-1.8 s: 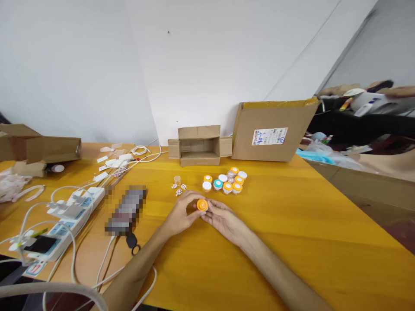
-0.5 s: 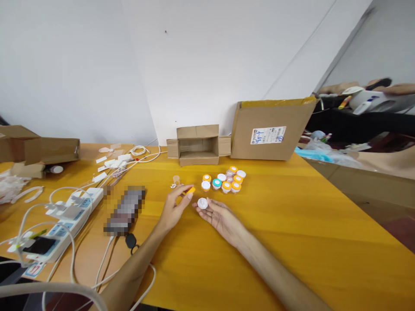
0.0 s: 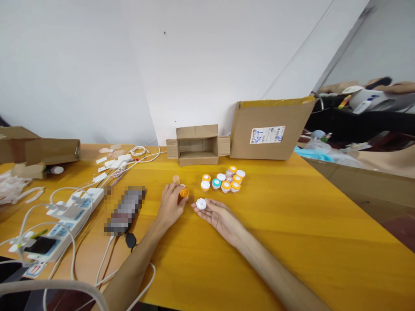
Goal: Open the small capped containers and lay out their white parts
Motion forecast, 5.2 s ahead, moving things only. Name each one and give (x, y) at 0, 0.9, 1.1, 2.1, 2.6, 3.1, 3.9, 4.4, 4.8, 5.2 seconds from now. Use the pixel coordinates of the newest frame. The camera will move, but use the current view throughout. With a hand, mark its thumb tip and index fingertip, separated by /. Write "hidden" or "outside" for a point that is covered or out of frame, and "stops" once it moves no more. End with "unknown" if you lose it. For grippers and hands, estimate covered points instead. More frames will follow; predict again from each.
left hand: (184, 197)/(188, 191) (202, 208)/(202, 197) (203, 210)/(203, 204) (203, 210)/(205, 199) (201, 205)/(204, 197) (204, 208)/(204, 206) (203, 207)/(204, 204) (195, 200)/(197, 200) (198, 202)/(200, 201) (199, 202)/(198, 201)

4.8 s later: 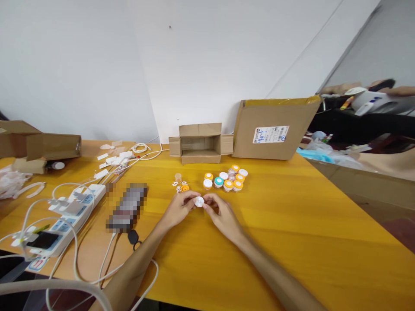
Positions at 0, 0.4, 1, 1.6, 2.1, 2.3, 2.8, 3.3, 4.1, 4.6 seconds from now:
left hand: (200, 200)/(203, 199) (202, 200)/(201, 200) (198, 204)/(204, 205) (194, 208)/(199, 207) (194, 208)/(198, 208) (195, 207)/(201, 206) (194, 208)/(199, 207) (193, 209)/(198, 207) (195, 205)/(201, 205) (193, 208)/(199, 206)

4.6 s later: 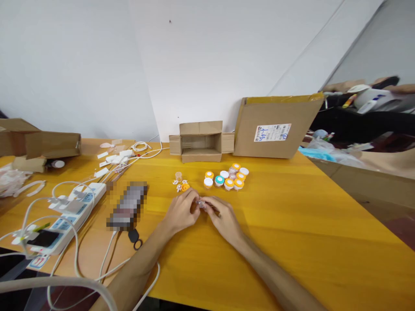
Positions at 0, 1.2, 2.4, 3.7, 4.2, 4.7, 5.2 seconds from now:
right hand: (203, 203)/(195, 203) (204, 204)/(195, 201) (204, 203)/(196, 201) (204, 201)/(199, 200) (203, 202)/(202, 197) (205, 199)/(200, 196) (205, 203)/(198, 196)

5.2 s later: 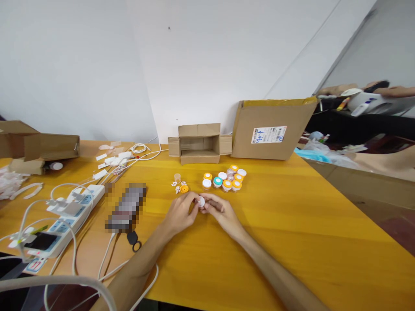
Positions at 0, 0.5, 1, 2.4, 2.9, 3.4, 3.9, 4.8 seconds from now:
left hand: (197, 204)/(201, 205) (200, 203)/(203, 205) (205, 208)/(204, 205) (197, 204)/(201, 200) (198, 204)/(203, 206) (198, 205)/(201, 207) (197, 206)/(201, 207) (193, 206)/(197, 196)

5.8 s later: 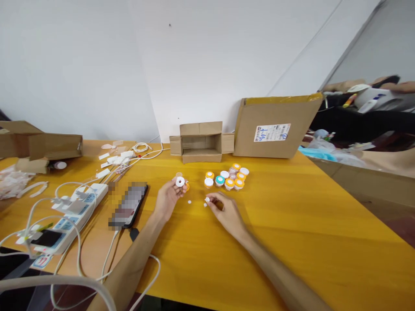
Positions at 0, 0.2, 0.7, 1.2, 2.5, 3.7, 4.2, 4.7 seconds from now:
round white container body with center hole: (180, 181) (180, 182) (179, 182) (171, 179) (195, 202) (191, 195) stops
left hand: (178, 178)/(183, 182) (178, 179)/(183, 182) (177, 179)/(183, 182) (170, 176)/(173, 180) (193, 204)/(198, 202) (185, 197)/(192, 191) (179, 192)/(186, 189) (180, 189)/(185, 191)
right hand: (207, 200)/(203, 200) (208, 200)/(204, 199) (208, 198)/(205, 197) (208, 197)/(205, 196) (210, 200)/(206, 200) (206, 205)/(204, 209) stops

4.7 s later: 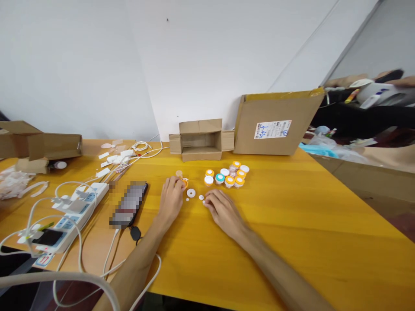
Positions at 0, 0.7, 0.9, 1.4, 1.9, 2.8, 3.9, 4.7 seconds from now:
round white container body with center hole: (191, 193) (191, 193) (191, 193) (191, 193) (191, 193) (190, 189) (189, 188) (181, 180)
small white plug: (201, 197) (201, 197) (201, 197) (201, 197) (195, 199) (193, 200) (186, 194) hidden
tiny white bead: (204, 202) (204, 202) (203, 201) hidden hidden (196, 194) (196, 194) (194, 190)
left hand: (180, 187)/(185, 189) (179, 184)/(182, 190) (180, 188)/(184, 193) (170, 192)/(182, 188) (169, 193)/(179, 190) (179, 197)/(194, 190) (183, 194)/(186, 181) (184, 187)/(191, 179)
right hand: (207, 202)/(204, 207) (205, 203)/(198, 205) (205, 203)/(198, 207) (205, 204)/(197, 203) (200, 209)/(193, 202) (198, 213)/(191, 202) (196, 214)/(190, 199) (204, 202)/(198, 196)

